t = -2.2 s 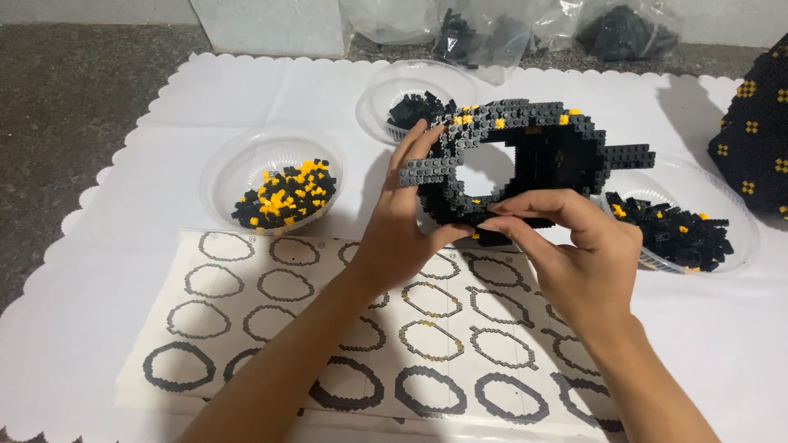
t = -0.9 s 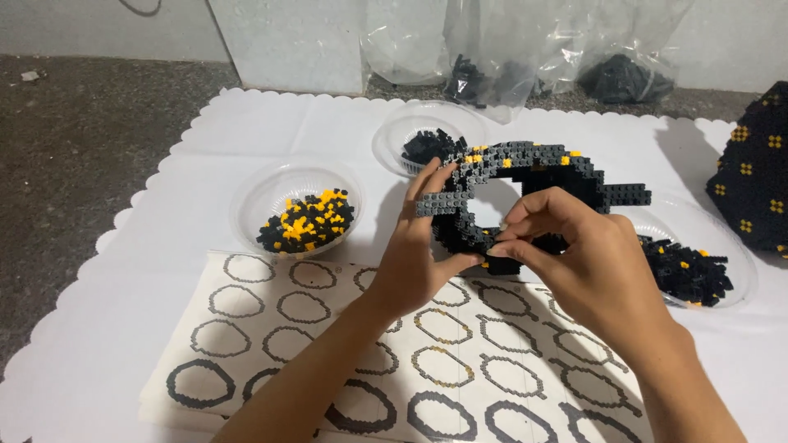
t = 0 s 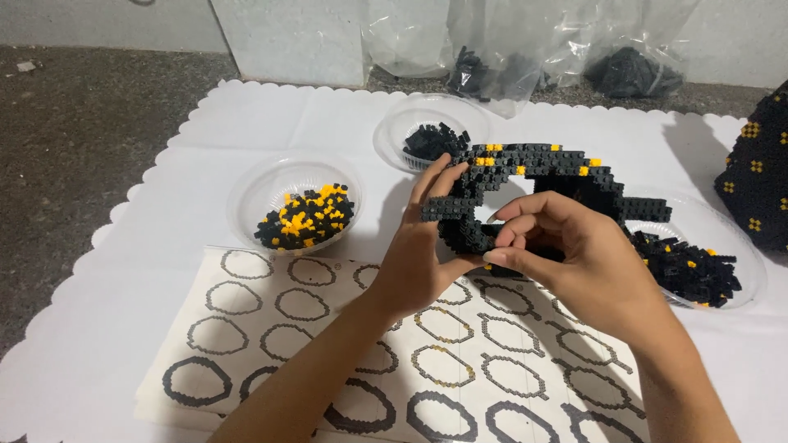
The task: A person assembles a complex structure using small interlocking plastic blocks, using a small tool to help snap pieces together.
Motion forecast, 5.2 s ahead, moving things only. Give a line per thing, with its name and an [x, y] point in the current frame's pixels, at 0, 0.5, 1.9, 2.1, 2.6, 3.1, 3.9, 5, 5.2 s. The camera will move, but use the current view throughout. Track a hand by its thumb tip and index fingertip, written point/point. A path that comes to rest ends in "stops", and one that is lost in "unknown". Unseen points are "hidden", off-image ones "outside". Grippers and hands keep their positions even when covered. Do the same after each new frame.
black and yellow block ring structure: [536, 204] [536, 199] [539, 199] [543, 198] [545, 200] [543, 200] [543, 204] [555, 217] [555, 217]
small white plastic hammer: hidden hidden [485, 234] [490, 235] [492, 243] [490, 243] [495, 289] [486, 261] [484, 256]
left hand: [490, 255]/[480, 217] [492, 253]/[463, 166] [442, 277]/[470, 238] [451, 277]/[473, 238] [453, 294]/[476, 242] [457, 295]/[477, 248] [463, 315]/[478, 310] [454, 277]/[465, 265] [453, 273]/[462, 264]
right hand: [495, 256]/[499, 224] [490, 247]/[499, 222] [495, 251]/[515, 202] [502, 249]/[518, 199] [502, 246]/[513, 202] [498, 249]/[512, 203] [516, 248]/[499, 227] [526, 266]/[518, 233] [527, 266]/[519, 232]

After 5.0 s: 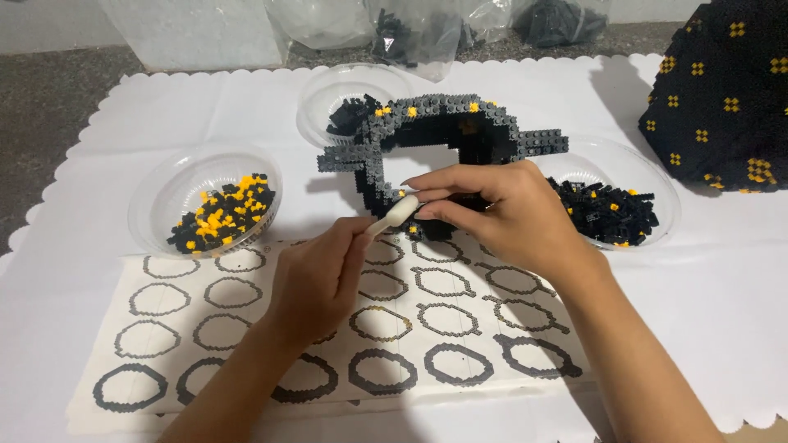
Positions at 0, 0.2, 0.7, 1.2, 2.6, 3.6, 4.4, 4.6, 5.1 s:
small white plastic hammer: [392, 218] [387, 213] [382, 210] [381, 211] [371, 211] [362, 200] [340, 220] hidden hidden
left hand: [362, 239]/[374, 226] [357, 235]/[369, 225] [355, 248]/[361, 221] [355, 247]/[359, 221] [351, 250]/[360, 227] [340, 247]/[354, 244] [393, 254]/[319, 166] [389, 223]/[363, 121] [381, 183]/[364, 137]
right hand: [422, 214]/[410, 183] [423, 213]/[410, 183] [429, 209]/[412, 169] [422, 207]/[407, 168] [425, 215]/[408, 169] [420, 223]/[409, 160] [415, 231]/[405, 165] [418, 237]/[403, 157] [634, 76]/[625, 57]

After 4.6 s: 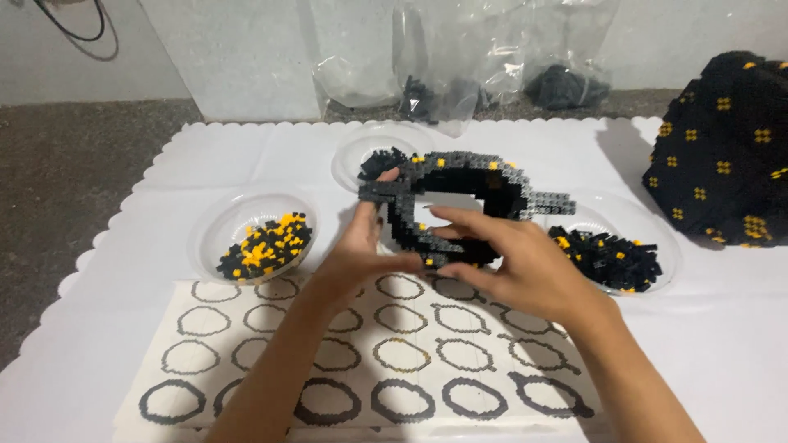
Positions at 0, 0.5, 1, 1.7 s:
left hand: [423, 262]/[399, 175] [413, 227]/[399, 189] [416, 228]/[395, 186] [436, 262]/[401, 184]
right hand: [444, 275]/[433, 207] [626, 151]/[618, 135] [528, 200]/[543, 165] [526, 207]/[515, 167]

